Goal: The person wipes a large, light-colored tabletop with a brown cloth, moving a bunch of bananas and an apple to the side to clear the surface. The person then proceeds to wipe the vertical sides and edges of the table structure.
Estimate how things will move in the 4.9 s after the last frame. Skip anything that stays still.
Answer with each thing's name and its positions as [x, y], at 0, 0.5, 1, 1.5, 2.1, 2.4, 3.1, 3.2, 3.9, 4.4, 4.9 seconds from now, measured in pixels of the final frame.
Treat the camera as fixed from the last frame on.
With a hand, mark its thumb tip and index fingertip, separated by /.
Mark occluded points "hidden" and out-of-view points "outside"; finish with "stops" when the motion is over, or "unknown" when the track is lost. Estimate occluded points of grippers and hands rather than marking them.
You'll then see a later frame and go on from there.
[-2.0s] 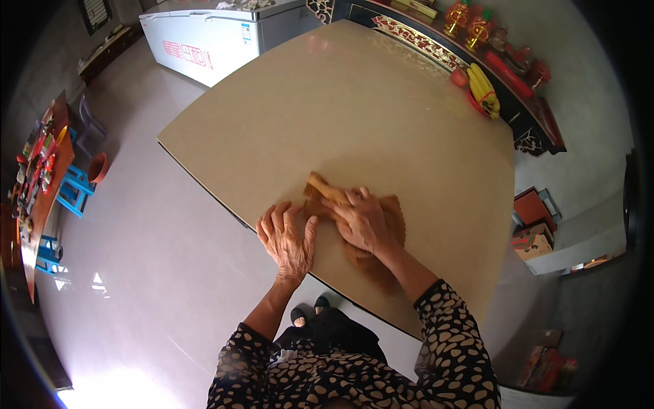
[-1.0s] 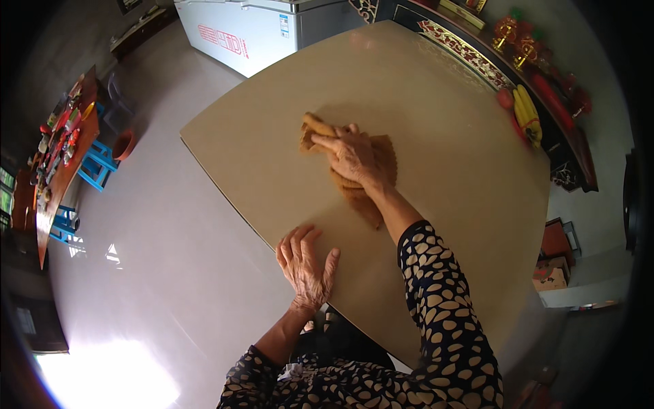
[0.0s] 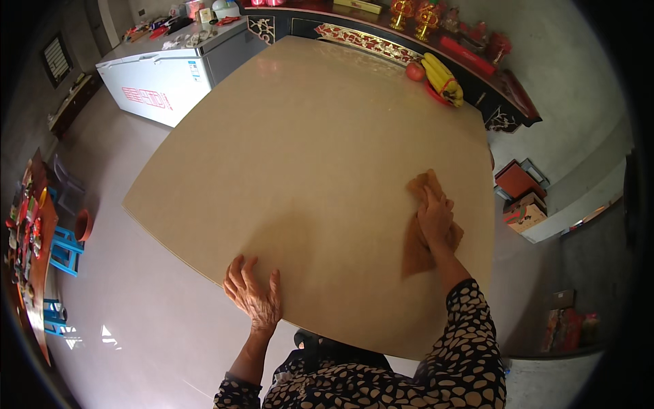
brown cloth: [429, 225] [393, 161] [315, 141] [239, 190] [308, 281] [297, 289] [188, 237] [180, 231] [173, 202] [217, 247] [335, 303]
left hand: [277, 270]/[254, 259] [279, 275]/[257, 267] [283, 275]/[259, 266] [283, 272]/[256, 261] [240, 290]/[221, 280] [218, 288]/[220, 277] [161, 282]/[173, 275] [156, 283]/[168, 278] [181, 300]/[182, 297] [202, 304]/[202, 299] [239, 285]/[234, 276]
right hand: [424, 203]/[427, 187] [382, 140]/[387, 126] [298, 128]/[295, 112] [218, 187]/[202, 179] [299, 298]/[274, 297] [293, 307]/[268, 303] [175, 235]/[162, 228] [166, 228]/[154, 220] [152, 194]/[154, 184] [194, 255]/[201, 228] [312, 307]/[318, 280]

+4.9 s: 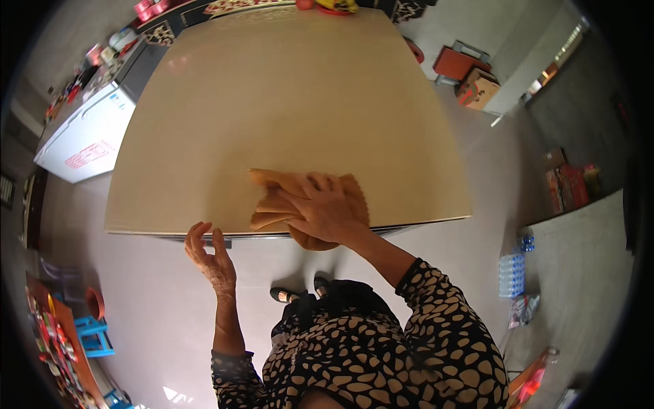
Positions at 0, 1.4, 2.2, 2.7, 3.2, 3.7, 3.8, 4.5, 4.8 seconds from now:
brown cloth: [310, 207] [238, 129] [168, 142] [134, 177] [182, 159] [180, 103] [177, 97] [142, 141] [126, 202]
left hand: [217, 231]/[210, 225] [157, 207]/[147, 202] [161, 215]/[151, 208] [158, 209]/[153, 206] [158, 211]/[153, 209] [158, 218]/[152, 214] [159, 220]/[152, 216] [164, 218]/[156, 211] [147, 236]/[129, 222]
right hand: [291, 221]/[282, 191] [223, 113]/[228, 98] [153, 133]/[155, 128] [127, 175]/[116, 170] [185, 168]/[182, 153] [180, 106]/[175, 95] [178, 99]/[169, 89] [138, 152]/[132, 142] [126, 217]/[119, 210]

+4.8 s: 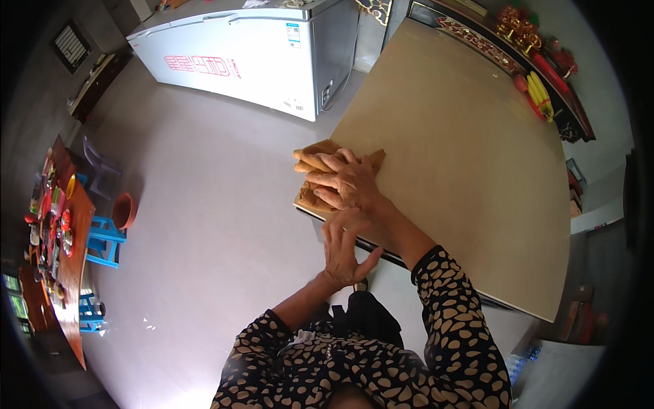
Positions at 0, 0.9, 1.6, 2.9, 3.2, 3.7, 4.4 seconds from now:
brown cloth: [331, 176] [316, 183] [401, 163] [366, 133] [341, 204] [463, 276] [486, 291]
left hand: [377, 247]/[367, 222] [299, 216]/[285, 202] [319, 182]/[308, 170] [314, 177]/[326, 178] [317, 147]/[337, 155] [331, 172]/[330, 145] [323, 171]/[327, 147]
right hand: [320, 193]/[311, 178] [300, 193]/[300, 185] [389, 165]/[389, 151] [353, 134]/[349, 125] [322, 199]/[326, 193] [460, 274]/[473, 270] [496, 291]/[490, 305]

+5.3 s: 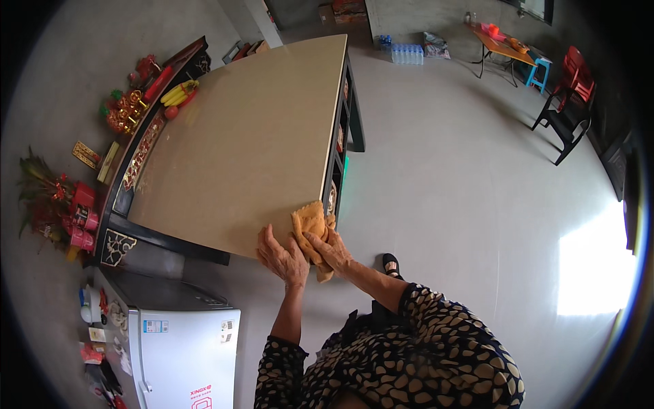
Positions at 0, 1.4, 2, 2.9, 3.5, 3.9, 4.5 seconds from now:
brown cloth: [314, 236] [224, 172] [238, 223] [181, 209] [177, 181] [187, 214] [200, 170]
left hand: [290, 234]/[268, 225] [290, 251]/[272, 237] [254, 282]/[230, 270] [191, 250]/[184, 246] [172, 230]/[166, 228] [166, 226]/[161, 225] [157, 211]/[153, 210]
right hand: [308, 236]/[310, 228] [219, 182]/[213, 177] [239, 241]/[231, 235] [175, 218]/[174, 211] [169, 190]/[170, 186] [188, 232]/[180, 227] [198, 175]/[193, 165]

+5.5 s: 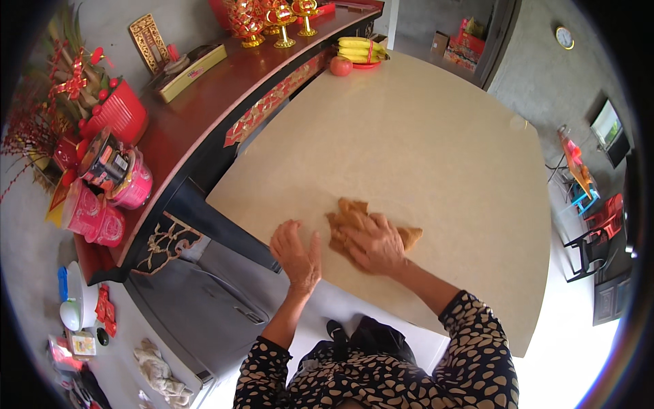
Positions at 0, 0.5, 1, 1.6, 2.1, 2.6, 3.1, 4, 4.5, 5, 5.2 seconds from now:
brown cloth: [366, 234] [366, 158] [363, 117] [337, 214] [398, 151] [356, 114] [304, 119] [339, 112] [315, 112] [263, 166] [236, 200]
left hand: [317, 234]/[300, 224] [294, 224]/[281, 213] [295, 229]/[282, 217] [296, 220]/[282, 213] [298, 226]/[283, 214] [301, 234]/[287, 221] [300, 235]/[288, 222] [299, 236]/[287, 224] [302, 232]/[290, 221] [300, 223]/[280, 216] [281, 233]/[265, 227]
right hand: [350, 249]/[345, 233] [350, 162]/[348, 150] [346, 116]/[347, 107] [329, 243]/[317, 225] [385, 150]/[386, 136] [340, 115]/[341, 105] [288, 130]/[284, 118] [324, 115]/[324, 104] [299, 114]/[299, 103] [247, 178]/[237, 165] [224, 215]/[213, 209]

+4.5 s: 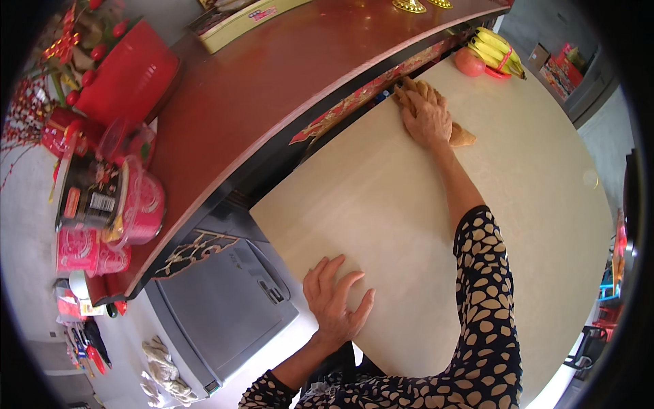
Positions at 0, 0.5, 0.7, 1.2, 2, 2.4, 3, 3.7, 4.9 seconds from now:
brown cloth: [427, 112] [344, 180] [293, 216] [311, 239] [415, 358] [439, 384] [393, 316] [394, 182] [406, 119]
left hand: [369, 291]/[359, 276] [372, 285]/[350, 266] [346, 296]/[326, 275] [309, 311]/[296, 290] [393, 328]/[391, 317] [368, 306]/[363, 297] [342, 289]/[331, 276] [355, 268]/[334, 254] [346, 276]/[320, 259]
right hand: [405, 108]/[407, 92] [316, 189]/[306, 167] [274, 231]/[260, 218] [291, 259]/[286, 246] [396, 367]/[390, 357] [423, 392]/[420, 386] [374, 323]/[367, 314] [381, 184]/[367, 167] [390, 117]/[377, 102]

